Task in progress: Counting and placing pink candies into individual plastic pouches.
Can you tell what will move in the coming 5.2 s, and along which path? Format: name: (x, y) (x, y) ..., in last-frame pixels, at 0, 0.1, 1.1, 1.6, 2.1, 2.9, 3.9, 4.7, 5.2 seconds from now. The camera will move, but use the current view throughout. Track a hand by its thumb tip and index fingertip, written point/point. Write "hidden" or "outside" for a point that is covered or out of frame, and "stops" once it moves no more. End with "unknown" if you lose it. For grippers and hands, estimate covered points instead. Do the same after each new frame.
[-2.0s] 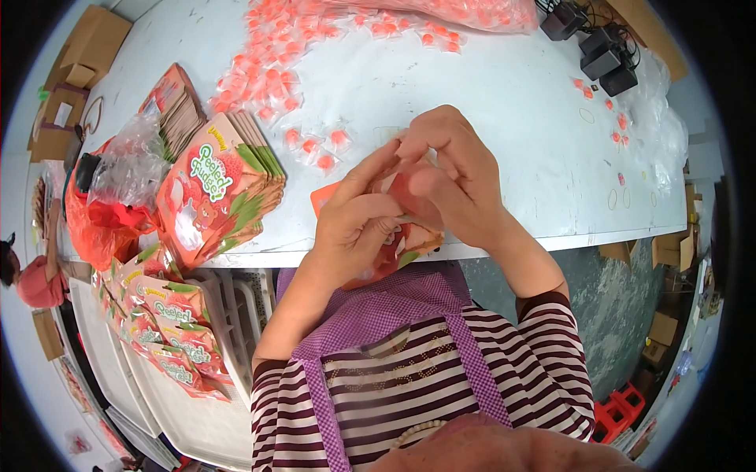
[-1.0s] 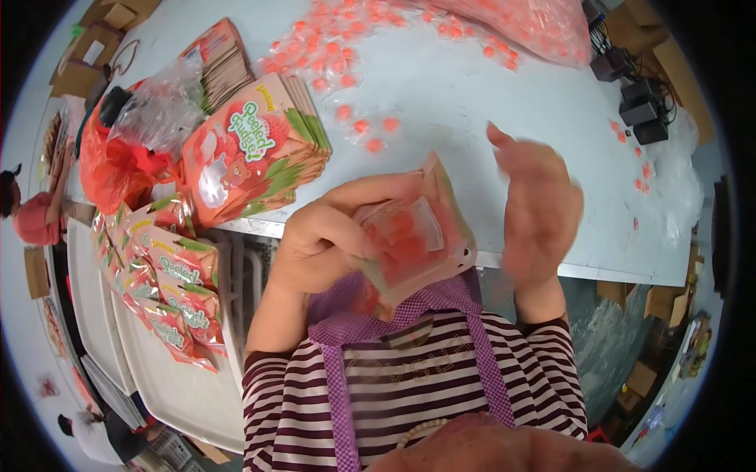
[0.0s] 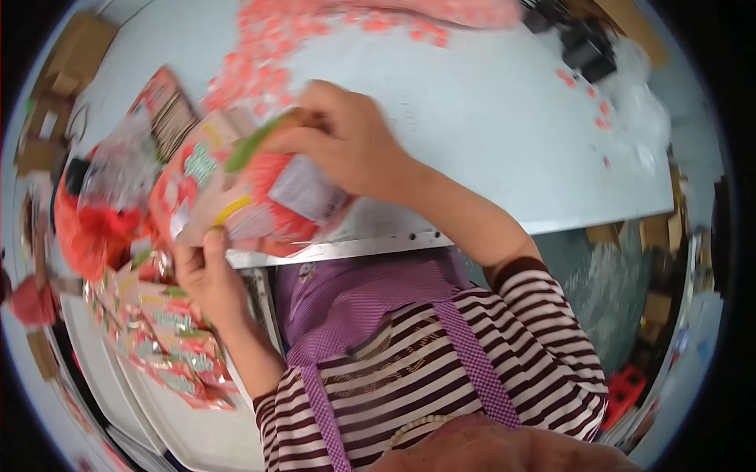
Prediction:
pink printed candy pouch: (278, 195) (271, 190) (275, 251) (276, 283) (284, 313) (137, 409) (146, 364) stops
pink printed candy pouch: (189, 179) (189, 179) (189, 179) (189, 179) (189, 179) (189, 179) (186, 201) (199, 260) (219, 236)
left hand: (212, 230)/(210, 226) (210, 224)/(205, 216) (247, 293)/(229, 291) (261, 316)/(242, 319) (262, 346)/(244, 342) (154, 438)/(140, 433) (159, 385)/(150, 390) (284, 282)/(253, 261) (257, 278)/(245, 283)
right hand: (283, 140)/(299, 134) (264, 141)/(285, 131) (265, 222)/(240, 218) (262, 282)/(253, 284) (296, 288)/(268, 306) (287, 190)/(275, 178) (246, 138)/(251, 114) (263, 248)/(271, 238) (290, 243)/(307, 230)

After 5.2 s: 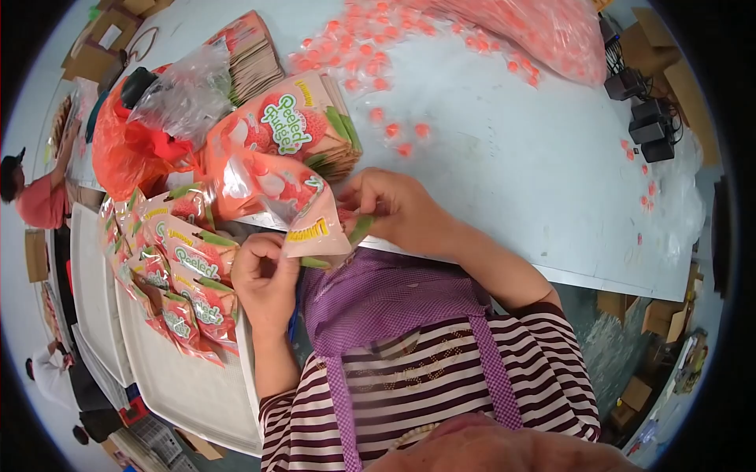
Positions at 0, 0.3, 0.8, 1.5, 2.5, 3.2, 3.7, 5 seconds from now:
pink printed candy pouch: (283, 198) (291, 197) (282, 153) (293, 155) (289, 158) stops
left hand: (302, 251)/(290, 253) (338, 274)/(349, 263) (314, 186)/(309, 184) (318, 185)/(313, 184) (320, 183)/(313, 181) (321, 186)/(313, 181) (317, 185)/(311, 182) (314, 187)/(311, 183)
right hand: (347, 226)/(369, 217) (368, 236)/(390, 219) (373, 149)/(372, 120) (379, 92)/(379, 71) (429, 161)/(421, 141) (355, 104)/(350, 82) (432, 73)/(424, 64) (509, 70)/(517, 59)

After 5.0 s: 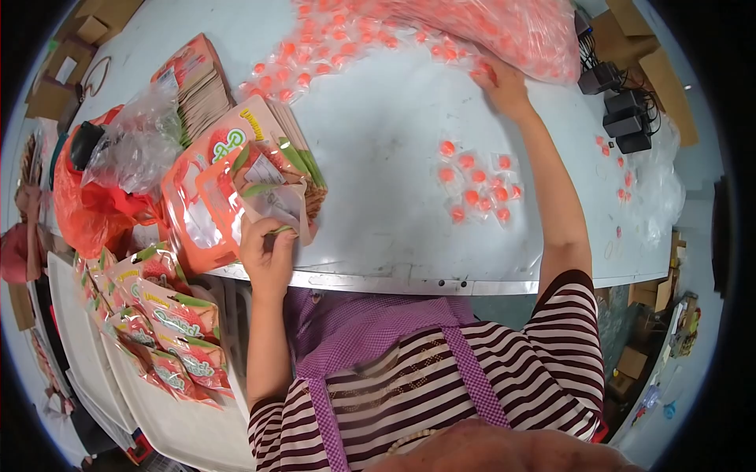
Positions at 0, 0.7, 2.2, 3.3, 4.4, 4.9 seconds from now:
pink printed candy pouch: (252, 197) (248, 192) (249, 194) (250, 193) (310, 199) (377, 196)
handful of wrapped pink candies: hidden hidden (418, 91) (413, 86) (442, 185) (471, 176)
left hand: (282, 229)/(278, 227) (280, 230)/(275, 228) (280, 229)/(274, 226) (281, 228)/(278, 226) (355, 243)/(346, 228) (413, 229)/(411, 216)
right hand: (477, 75)/(484, 62) (445, 83)/(442, 69) (457, 71)/(451, 52) (405, 60)/(402, 54) (432, 203)/(434, 188) (471, 147)/(468, 142)

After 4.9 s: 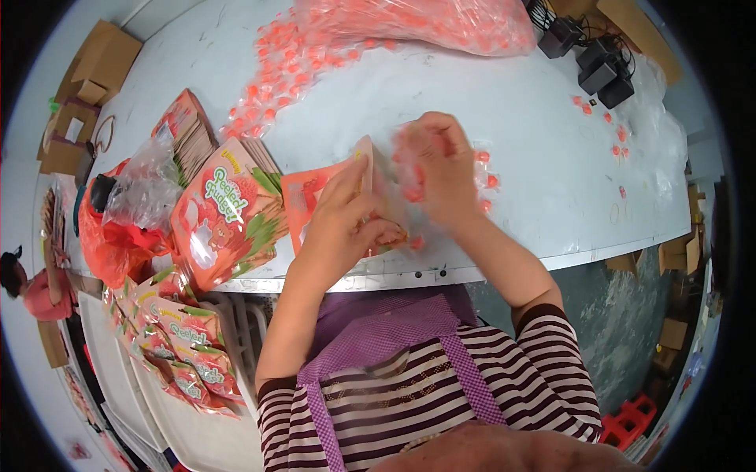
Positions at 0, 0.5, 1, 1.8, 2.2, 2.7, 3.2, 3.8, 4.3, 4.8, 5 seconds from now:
pink printed candy pouch: (337, 201) (343, 215) (337, 219) (337, 237) (351, 265) (342, 271) (306, 239) (335, 243) (361, 233) (381, 237) (377, 243)
handful of wrapped pink candies: (412, 163) (397, 200) (388, 200) hidden hidden hidden hidden hidden hidden hidden hidden
handful of wrapped pink candies: (484, 179) (484, 179) (484, 179) (484, 179) (484, 179) (484, 179) (450, 189) (454, 204) (469, 169) (410, 169) (403, 183)
left hand: (378, 226)/(371, 213) (375, 216)/(365, 214) (366, 210)/(363, 213) (352, 229)/(349, 233) (346, 238)/(335, 241) (308, 225)/(299, 216) (289, 259)/(261, 257) (327, 245)/(334, 232) (365, 246)/(375, 235) (389, 233)/(390, 226) (383, 234)/(381, 227)
right hand: (407, 136)/(406, 132) (388, 176)/(387, 174) (396, 222)/(382, 202) (372, 291)/(366, 239) (352, 291)/(359, 232) (327, 282)/(352, 244) (430, 212)/(428, 157) (446, 203)/(452, 196) (474, 129)/(477, 139) (377, 170)/(379, 162) (377, 189)/(377, 180)

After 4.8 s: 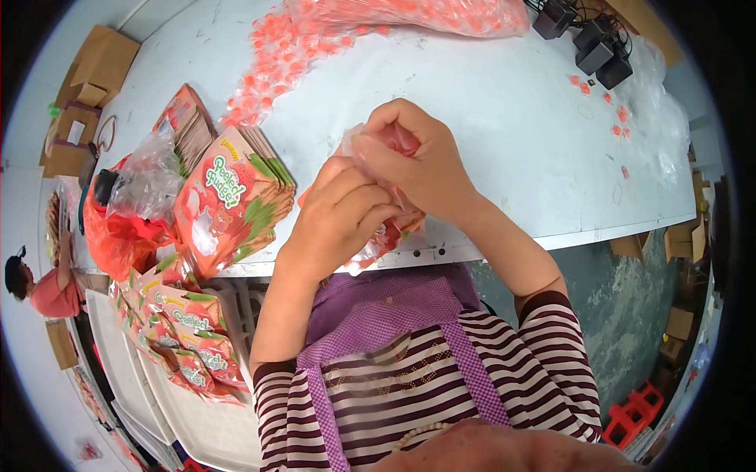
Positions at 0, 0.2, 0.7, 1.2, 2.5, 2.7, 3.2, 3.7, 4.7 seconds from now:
pink printed candy pouch: (376, 212) (371, 219) (372, 224) (359, 216) (323, 206) (362, 197) (357, 201) (350, 275) (355, 208)
handful of wrapped pink candies: (399, 142) (394, 156) (385, 162) (361, 186) hidden hidden hidden hidden hidden
left hand: (384, 209)/(384, 201) (378, 210)/(375, 202) (375, 225)/(377, 215) (355, 233)/(350, 224) (321, 246)/(321, 235) (349, 240)/(361, 221) (346, 223)/(354, 217) (359, 247)/(363, 250) (325, 256)/(332, 230)
right hand: (367, 146)/(370, 138) (369, 165)/(369, 156) (369, 177)/(367, 142) (389, 240)/(361, 191) (412, 221)/(404, 197) (422, 190)/(426, 180) (376, 226)/(351, 178) (386, 283)/(362, 252) (383, 243)/(367, 171)

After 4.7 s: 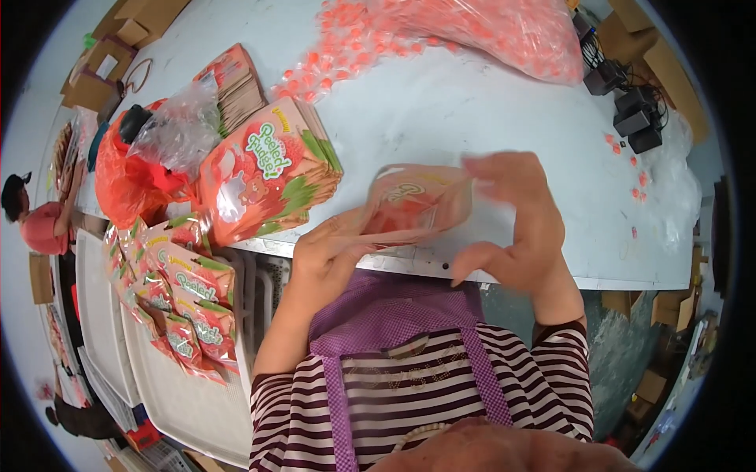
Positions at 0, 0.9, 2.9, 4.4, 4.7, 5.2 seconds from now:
pink printed candy pouch: (408, 210) (393, 237) (140, 330) (149, 326) stops
pink printed candy pouch: (252, 169) (252, 169) (252, 169) (280, 173) (282, 161) (285, 169)
left hand: (366, 249)/(382, 225) (347, 249)/(336, 229) (153, 378)/(145, 357) (287, 190)/(278, 177) (263, 175)/(265, 166) (286, 207)/(275, 200)
right hand: (443, 249)/(457, 179) (434, 223)/(439, 208) (372, 251)/(363, 210) (322, 171)/(325, 171) (322, 179)/(332, 177) (341, 182)/(356, 173)

